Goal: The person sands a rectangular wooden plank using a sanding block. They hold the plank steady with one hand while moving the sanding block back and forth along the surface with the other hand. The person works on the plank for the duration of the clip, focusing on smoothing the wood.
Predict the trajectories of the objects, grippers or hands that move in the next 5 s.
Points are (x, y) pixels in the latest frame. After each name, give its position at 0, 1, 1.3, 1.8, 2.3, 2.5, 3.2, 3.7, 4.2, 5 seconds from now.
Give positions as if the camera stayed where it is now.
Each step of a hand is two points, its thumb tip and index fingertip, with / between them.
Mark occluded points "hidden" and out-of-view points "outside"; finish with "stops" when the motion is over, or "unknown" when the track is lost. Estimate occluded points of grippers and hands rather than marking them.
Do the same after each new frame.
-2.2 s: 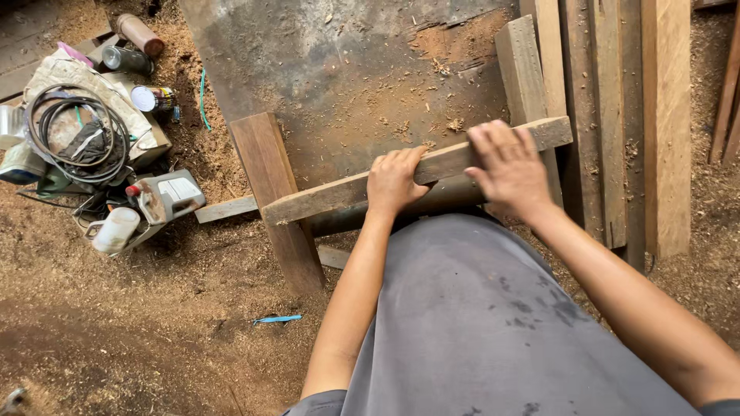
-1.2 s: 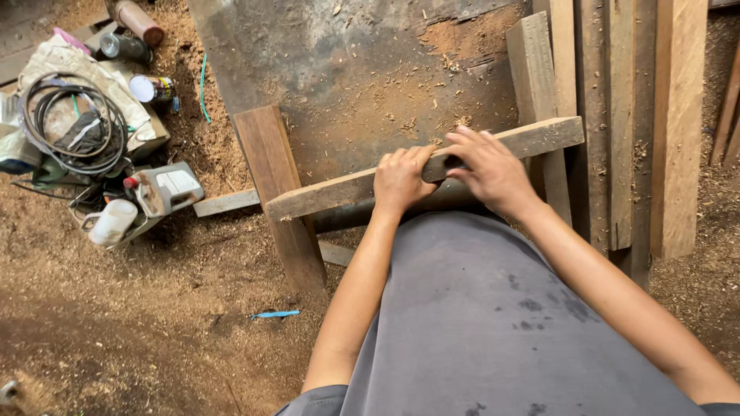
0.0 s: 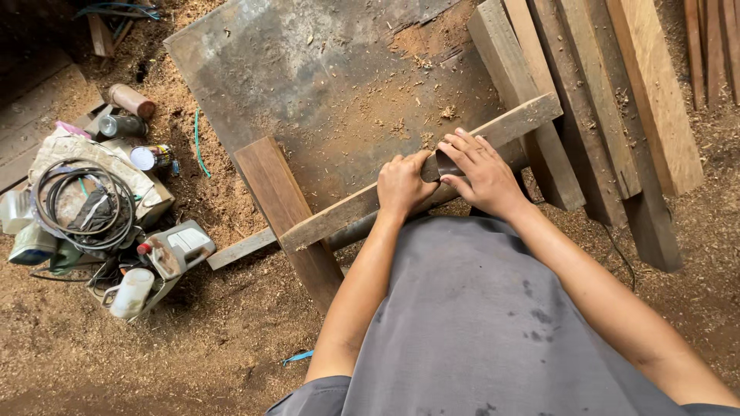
dark folded sandpaper piece: (449, 163) (488, 130) (446, 157) (463, 149) (484, 132) (453, 152) (486, 138) (474, 150) (448, 160) (477, 147)
right hand: (445, 176)/(445, 142) (487, 136)/(483, 122) (451, 160)/(443, 146) (463, 153)/(457, 136) (482, 142)/(481, 118) (456, 167)/(457, 154) (481, 156)/(477, 152) (470, 166)/(464, 162) (454, 174)/(447, 174) (479, 165)/(469, 162)

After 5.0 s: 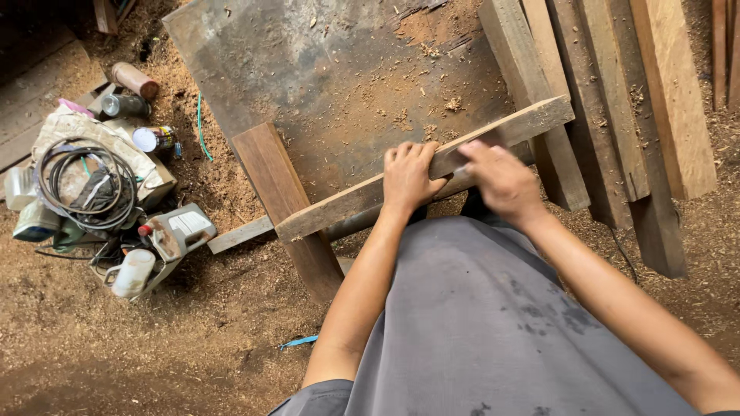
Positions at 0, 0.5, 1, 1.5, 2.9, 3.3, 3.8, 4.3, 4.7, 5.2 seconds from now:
dark folded sandpaper piece: (482, 146) (527, 117) (467, 144) (461, 144) (490, 133) (513, 125) (544, 122) (541, 119) (559, 112) (525, 130)
left hand: (442, 177)/(435, 141) (443, 180)/(433, 146) (442, 175)/(435, 139) (440, 173)/(433, 144) (442, 176)/(431, 143) (451, 170)/(437, 138) (461, 133)/(454, 137) (454, 125)/(448, 137) stops
right hand: (483, 165)/(473, 161) (507, 137)/(495, 134) (460, 164)/(457, 161) (469, 158)/(471, 153) (493, 135)/(485, 124) (517, 129)/(510, 112) (544, 126)/(539, 114) (539, 124)/(536, 112) (553, 117)/(549, 102) (521, 141)/(513, 122)

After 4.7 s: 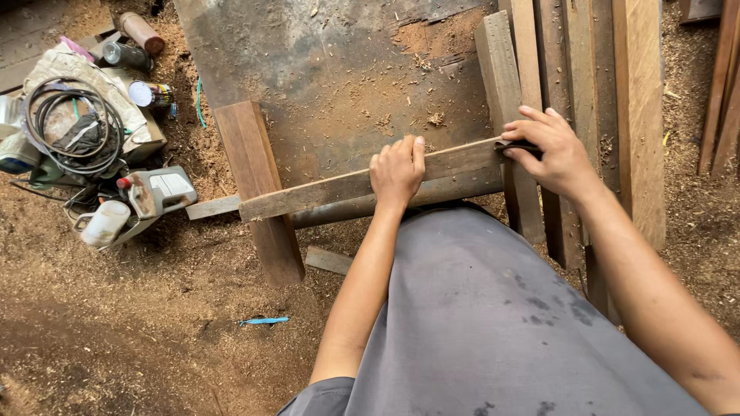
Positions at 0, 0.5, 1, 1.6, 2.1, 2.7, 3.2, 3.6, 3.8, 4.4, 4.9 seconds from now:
dark folded sandpaper piece: (515, 147) (481, 158) (467, 165) hidden hidden (478, 162) (455, 164) (451, 174) (509, 148) (475, 158) (509, 130)
left hand: (417, 140)/(413, 153) (417, 140)/(412, 148) (416, 141)/(412, 150) (416, 142)/(412, 149) (414, 142)/(411, 150) (457, 176)/(451, 144) (460, 171)/(443, 153) (459, 181)/(444, 157) (454, 182)/(442, 154) stops
right hand: (509, 151)/(507, 136) (476, 168)/(471, 148) (469, 169)/(457, 150) (475, 164)/(455, 148) (504, 154)/(485, 141) (486, 167)/(471, 150) (472, 168)/(462, 148) (468, 173)/(456, 154) (510, 156)/(498, 136) (492, 165)/(478, 150) (500, 135)/(510, 113)

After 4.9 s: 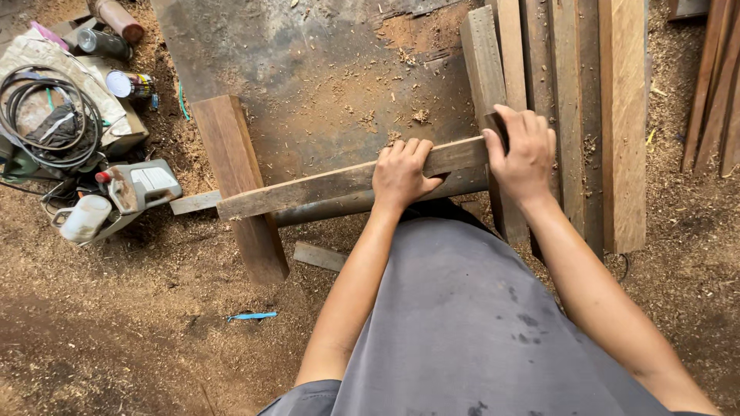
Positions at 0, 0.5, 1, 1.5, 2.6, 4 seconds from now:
dark folded sandpaper piece: (497, 129) (501, 121) (487, 144) (468, 147) (426, 165) (452, 132)
left hand: (439, 181)/(427, 150) (440, 179)/(427, 149) (442, 179)/(427, 150) (442, 174)/(428, 147) (417, 181)/(407, 151) (417, 174)/(406, 147)
right hand: (488, 134)/(499, 112) (493, 126)/(494, 100) (480, 146)/(483, 127) (461, 153)/(464, 128) (435, 166)/(422, 146) (447, 151)/(429, 144)

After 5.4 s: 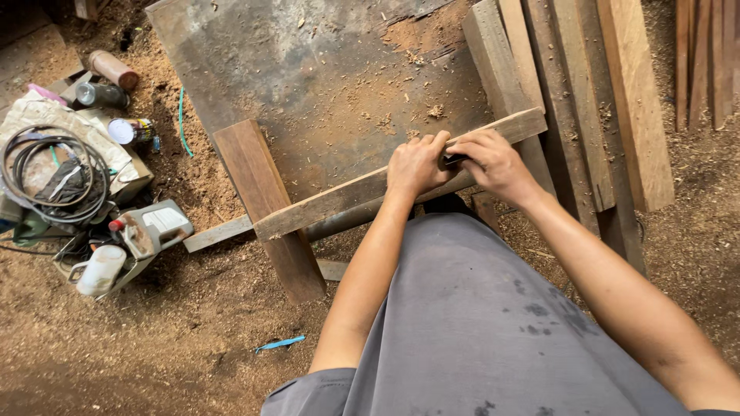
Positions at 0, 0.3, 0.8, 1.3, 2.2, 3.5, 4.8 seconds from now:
long tapered wooden plank: (401, 177) (402, 177) (403, 180) (401, 178) (406, 174) (405, 172) (411, 166)
dark folded sandpaper piece: (452, 159) (481, 144) hidden hidden (427, 176) (433, 171) (493, 130)
left hand: (455, 166)/(443, 137) (436, 178)/(423, 136) (438, 181)/(422, 148) (437, 180)/(426, 149) (421, 183)/(405, 157) (418, 184)/(403, 155) (423, 186)/(408, 166)
right hand: (466, 159)/(454, 147) (496, 150)/(475, 131) (474, 163)/(464, 158) (462, 173)/(449, 167) (447, 178)/(431, 173) (451, 175)/(432, 164) (507, 143)/(497, 121)

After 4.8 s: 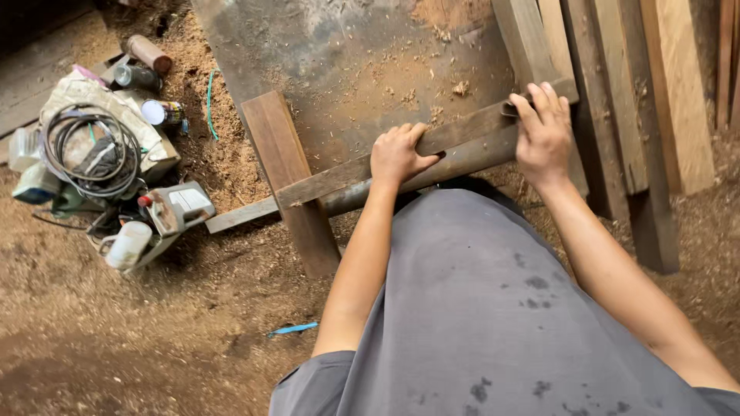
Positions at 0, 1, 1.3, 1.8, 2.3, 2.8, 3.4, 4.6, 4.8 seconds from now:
dark folded sandpaper piece: (512, 109) (494, 120) (492, 118) (501, 108) (480, 118) (465, 125) (433, 142) (505, 115) (478, 133)
left hand: (437, 166)/(423, 145) (438, 159)/(427, 130) (439, 159)/(426, 131) (437, 161)/(418, 139) (439, 157)/(418, 139) (441, 161)/(429, 131) (432, 150)/(429, 125) (452, 133)/(449, 120) (441, 134)/(441, 124)
right hand: (526, 122)/(517, 99) (509, 122)/(488, 102) (505, 129)/(490, 103) (509, 121)/(499, 91) (489, 131)/(474, 103) (481, 135)/(461, 113) (460, 154)/(434, 133) (525, 124)/(509, 96) (502, 141)/(475, 119)

